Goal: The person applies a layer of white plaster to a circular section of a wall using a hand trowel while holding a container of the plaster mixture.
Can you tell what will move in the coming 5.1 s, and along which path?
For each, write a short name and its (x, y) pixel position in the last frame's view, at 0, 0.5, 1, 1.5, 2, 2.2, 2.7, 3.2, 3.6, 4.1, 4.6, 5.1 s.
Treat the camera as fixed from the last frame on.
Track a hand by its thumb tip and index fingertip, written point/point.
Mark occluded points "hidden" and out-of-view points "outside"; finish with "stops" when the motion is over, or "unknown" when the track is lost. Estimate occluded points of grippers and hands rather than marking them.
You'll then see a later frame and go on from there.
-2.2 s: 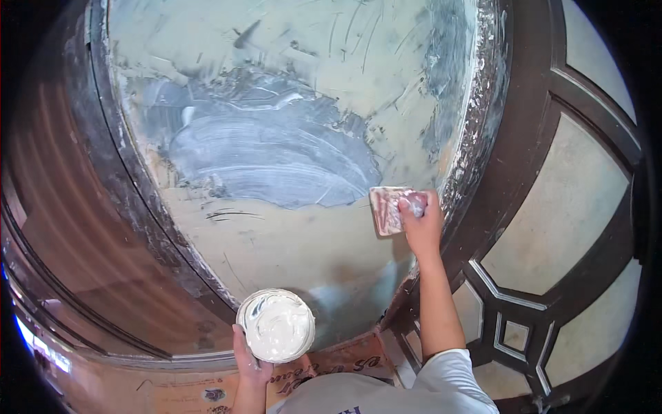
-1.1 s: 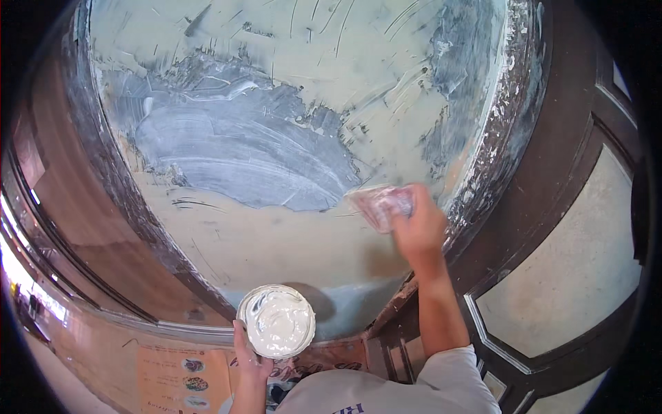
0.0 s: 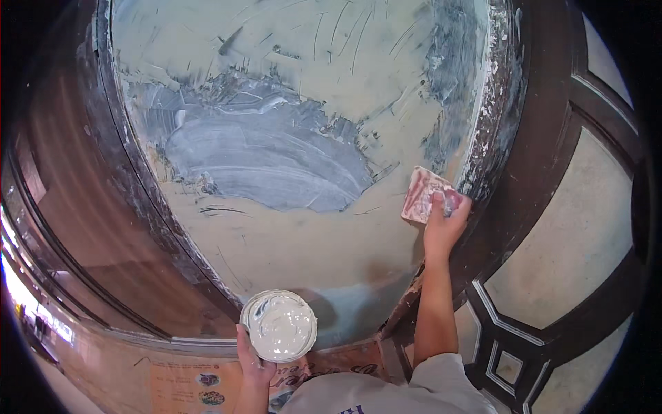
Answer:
round tub of white plaster: (279, 326) (258, 317) (262, 305) (256, 306) (276, 314) (285, 314) (298, 313) (313, 311) (303, 312) (289, 309) (280, 306) (273, 297)
red plaster-covered hand trowel: (429, 197) (352, 253) (309, 285) (301, 283) (365, 268) (383, 242) (404, 207) (368, 224) (370, 220) (377, 210) (426, 191) (330, 264)
left hand: (237, 325)/(260, 310) (217, 315)/(239, 302) (220, 306)/(243, 293) (216, 303)/(242, 294) (234, 304)/(262, 299) (242, 306)/(268, 299) (254, 312)/(278, 301) (271, 314)/(293, 302) (258, 312)/(283, 300) (245, 306)/(270, 295) (235, 302)/(260, 290) (228, 297)/(252, 285)
right hand: (424, 195)/(438, 194) (368, 234)/(379, 229) (306, 273)/(319, 256) (310, 281)/(314, 264) (374, 273)/(381, 268) (396, 246)/(401, 239) (414, 205)/(420, 196) (392, 214)/(394, 203) (395, 208)/(397, 198) (397, 206)/(402, 198) (435, 193)/(439, 189) (337, 259)/(332, 233)

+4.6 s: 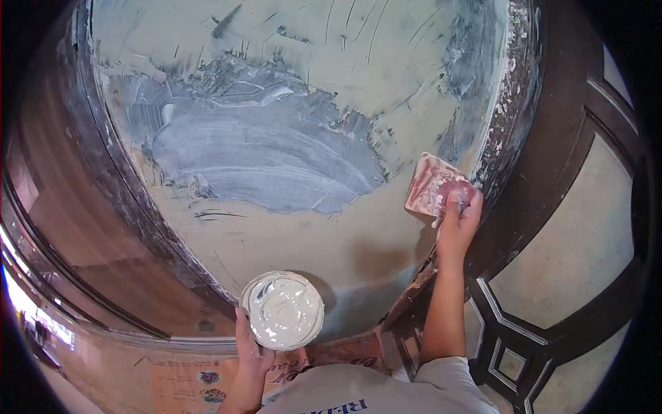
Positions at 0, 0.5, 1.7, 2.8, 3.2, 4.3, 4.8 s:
round tub of white plaster: (282, 309) (275, 301) (270, 300) (273, 313) (277, 310) (283, 307) (288, 306)
red plaster-covered hand trowel: (435, 188) (336, 269) (335, 280) (395, 200) (401, 199) (434, 188) (443, 184)
left hand: (235, 308)/(261, 294) (228, 304)/(252, 288) (223, 307)/(249, 289) (228, 315)/(250, 298) (233, 310)/(256, 294) (238, 305)/(262, 291) (243, 304)/(267, 290)
right hand: (445, 191)/(449, 187) (344, 262)/(338, 235) (347, 285)/(352, 269) (393, 203)/(405, 196) (399, 200)/(415, 192) (437, 182)/(448, 180) (442, 179)/(457, 180)

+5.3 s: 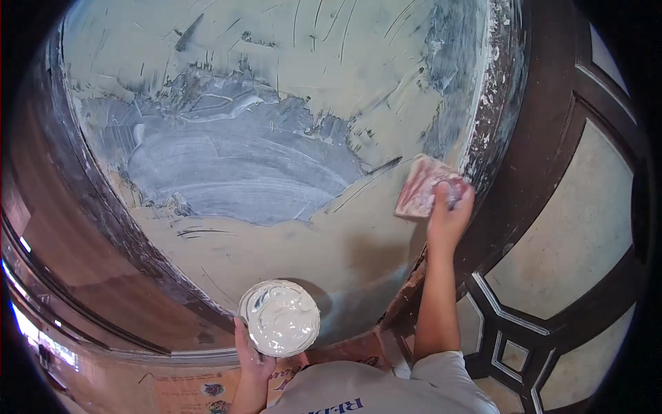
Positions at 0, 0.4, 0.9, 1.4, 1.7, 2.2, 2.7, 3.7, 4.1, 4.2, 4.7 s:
round tub of white plaster: (279, 318) (282, 317) (289, 315) (273, 321) (262, 326) (228, 338) (235, 340) (304, 361) (317, 363) (315, 365) (308, 367)
red plaster-covered hand trowel: (428, 189) (453, 180) (366, 250) (326, 279) (395, 244) (307, 285) (286, 305) (368, 278) (377, 261) (372, 295) (411, 191)
left hand: (234, 317)/(259, 302) (238, 317)/(262, 301) (245, 314)/(270, 300) (230, 320)/(253, 306) (219, 324)/(242, 311) (189, 334)/(212, 321) (197, 334)/(220, 322) (262, 370)/(281, 349) (274, 376)/(291, 354) (273, 379)/(289, 356) (265, 381)/(281, 359)
right hand: (433, 184)/(447, 183) (454, 186)/(463, 182) (374, 270)/(368, 256) (327, 301)/(320, 288) (371, 261)/(381, 242) (314, 306)/(307, 291) (293, 322)/(281, 310) (373, 296)/(360, 286) (381, 280)/(368, 269) (376, 307)/(362, 299) (405, 226)/(398, 207)

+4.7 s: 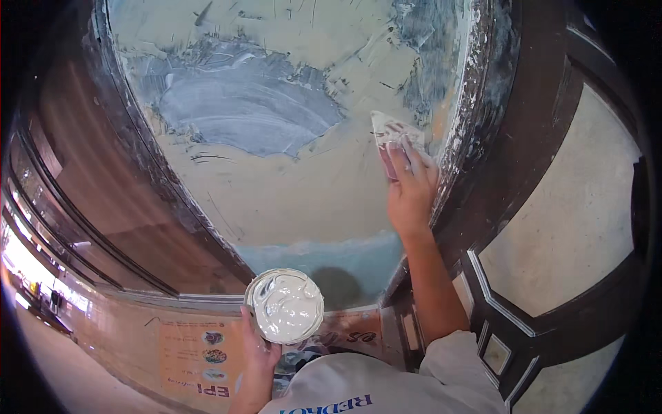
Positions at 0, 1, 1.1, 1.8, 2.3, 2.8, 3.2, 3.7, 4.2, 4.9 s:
round tub of white plaster: (284, 305) (264, 303) (268, 305) (297, 290) (296, 286) (292, 284) (285, 282) (287, 279) (286, 278) (278, 274)
red plaster-covered hand trowel: (399, 145) (351, 256) (352, 270) (358, 239) (351, 242) (340, 252) (337, 261) (354, 236) (339, 253) (330, 262)
left hand: (241, 308)/(262, 293) (223, 303)/(246, 290) (226, 305)/(249, 292) (255, 295)/(276, 279) (251, 291)/(275, 274) (249, 290)/(272, 274) (240, 287)/(263, 269) (244, 285)/(266, 268) (243, 283)/(265, 268) (238, 280)/(258, 264)
right hand: (393, 179)/(385, 157) (353, 271)/(344, 259) (355, 280)/(348, 269) (375, 247)/(369, 233) (368, 252)/(361, 239) (352, 261)/(345, 254) (349, 266)/(343, 258) (368, 247)/(363, 235) (355, 256)/(350, 247) (341, 266)/(337, 256)

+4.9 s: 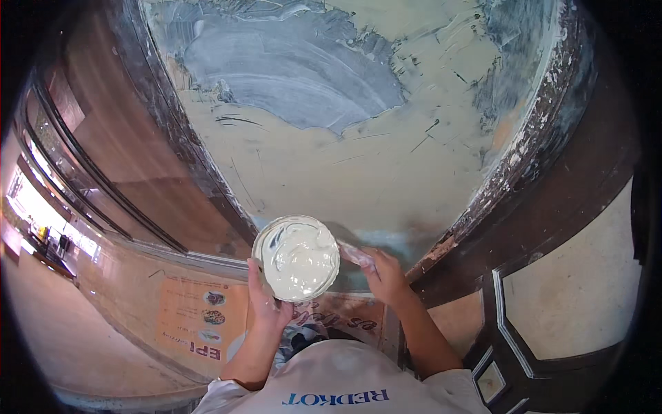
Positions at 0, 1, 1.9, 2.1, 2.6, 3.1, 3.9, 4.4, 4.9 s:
round tub of white plaster: (296, 258) (297, 255) (289, 246) (289, 245) (295, 260) (296, 269) (302, 268) (291, 264) (277, 258)
red plaster-covered hand trowel: (354, 254) (360, 241) (369, 237) (373, 235) (372, 239) (374, 240) (376, 231) (366, 228) (345, 234)
left hand: (251, 259)/(276, 243) (251, 258)/(276, 244) (249, 258)/(271, 240) (251, 258)/(272, 241) (254, 265)/(280, 244) (248, 266)/(276, 244) (253, 271)/(281, 249) (257, 276)/(275, 255) (249, 282)/(258, 257)
right hand: (364, 260)/(362, 248) (369, 254)/(369, 239) (388, 239)/(388, 229) (393, 234)/(392, 226) (391, 236)/(388, 225) (394, 237)/(392, 226) (398, 229)/(394, 219) (387, 230)/(385, 219) (367, 237)/(364, 225)

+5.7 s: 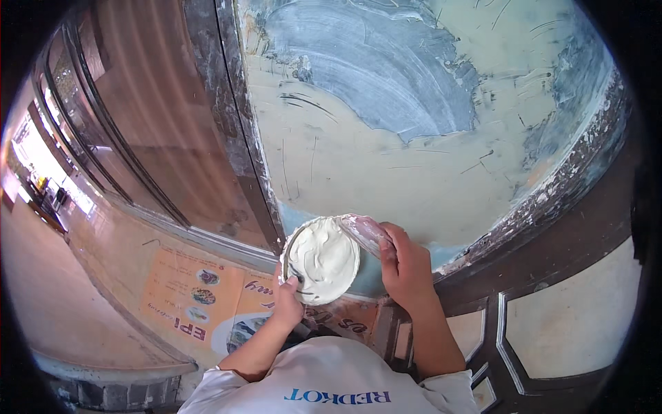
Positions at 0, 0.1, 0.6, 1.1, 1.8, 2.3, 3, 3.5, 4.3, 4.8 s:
round tub of white plaster: (321, 260) (322, 261) (328, 268) (331, 274) (317, 264) (304, 257) (302, 251) (303, 261) (303, 273) (305, 277)
red plaster-covered hand trowel: (365, 234) (366, 235) (357, 240) (353, 244) (352, 240) (359, 258) (346, 279) (346, 253) (362, 257) (378, 254)
left hand: (293, 278)/(294, 251) (295, 278)/(296, 249) (304, 278)/(309, 250) (306, 277)/(313, 252) (290, 271)/(294, 248) (274, 268)/(274, 246) (275, 265)/(276, 247) (264, 263)/(286, 248) (262, 270)/(287, 253) (261, 273)/(287, 257)
right hand: (384, 242)/(382, 227) (384, 242)/(382, 227) (378, 251)/(372, 235) (371, 252)/(365, 238) (377, 254)/(367, 237) (370, 255)/(371, 239) (359, 266)/(357, 258) (373, 266)/(366, 254) (369, 282)/(365, 267) (382, 277)/(383, 262)

